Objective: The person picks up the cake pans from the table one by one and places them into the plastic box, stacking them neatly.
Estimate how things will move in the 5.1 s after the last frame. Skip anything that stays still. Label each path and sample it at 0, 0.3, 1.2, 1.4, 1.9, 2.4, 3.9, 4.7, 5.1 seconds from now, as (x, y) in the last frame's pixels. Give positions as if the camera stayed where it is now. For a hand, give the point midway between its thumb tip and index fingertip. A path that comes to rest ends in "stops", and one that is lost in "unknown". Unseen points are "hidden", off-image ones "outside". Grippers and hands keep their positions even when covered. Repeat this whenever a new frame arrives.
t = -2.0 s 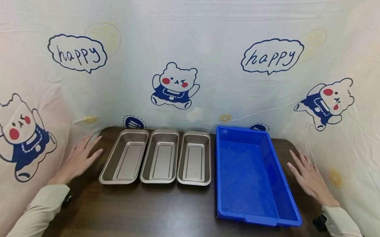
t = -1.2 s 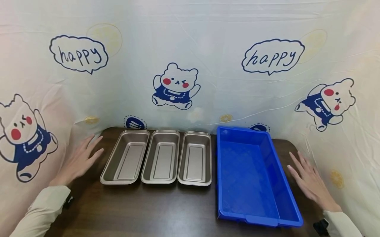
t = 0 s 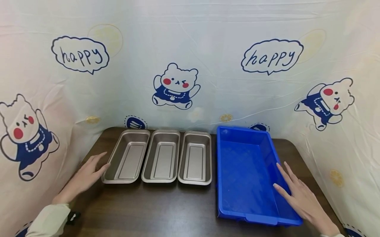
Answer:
metal loaf cake pan: (126, 156) (126, 156) (126, 156) (126, 156) (123, 154) (124, 148) (189, 151) (234, 159) (242, 156)
left hand: (101, 159) (102, 164) (101, 171) (103, 170) (96, 171) (97, 165) (164, 167) (210, 172) (221, 168)
right hand: (271, 174) (268, 179) (269, 183) stops

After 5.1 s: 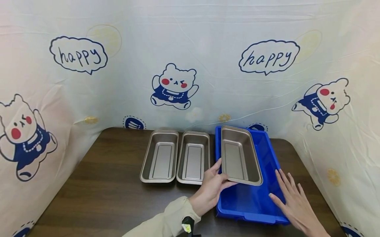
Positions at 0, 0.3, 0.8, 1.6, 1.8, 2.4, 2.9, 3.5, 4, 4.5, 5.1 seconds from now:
metal loaf cake pan: (240, 155) (247, 158) (252, 159) (253, 162) stops
left hand: (219, 167) (228, 168) (235, 170) (235, 174) (235, 175) (237, 177) (234, 170) (204, 163) (168, 160) (140, 164) (131, 169)

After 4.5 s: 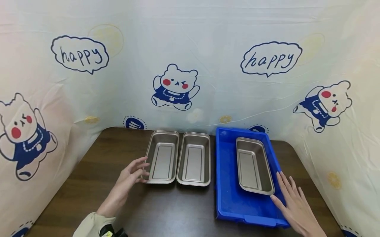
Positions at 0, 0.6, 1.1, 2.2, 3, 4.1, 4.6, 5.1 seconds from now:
metal loaf cake pan: (161, 157) (161, 157) (161, 156) (161, 157) (164, 150) (208, 146) (229, 148) (248, 152)
left hand: (140, 165) (132, 170) (137, 172) (138, 171) (141, 167) (185, 161) (207, 162) (227, 163)

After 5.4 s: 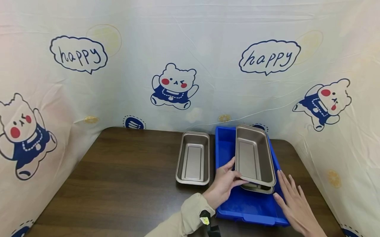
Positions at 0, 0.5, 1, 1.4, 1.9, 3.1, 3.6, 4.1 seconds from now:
metal loaf cake pan: (254, 155) (258, 158) (256, 161) (256, 162) stops
left hand: (233, 166) (238, 170) (238, 173) (240, 174) (239, 174) (221, 162) (198, 163) (183, 164)

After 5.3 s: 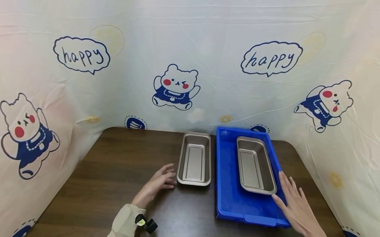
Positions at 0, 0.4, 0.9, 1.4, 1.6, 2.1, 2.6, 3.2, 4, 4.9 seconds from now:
metal loaf cake pan: (195, 159) (195, 159) (195, 158) (195, 158) (195, 158) (195, 158) (195, 156) (196, 151) (207, 147) (235, 148)
left hand: (169, 170) (173, 169) (174, 170) (174, 171) (174, 171) (175, 171) (175, 168) (174, 164) (185, 159) (213, 160)

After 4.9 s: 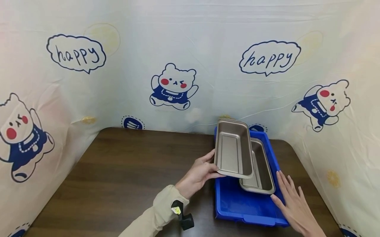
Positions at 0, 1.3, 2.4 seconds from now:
metal loaf cake pan: (233, 148) (257, 161) (252, 164)
left hand: (212, 160) (238, 171) (235, 173)

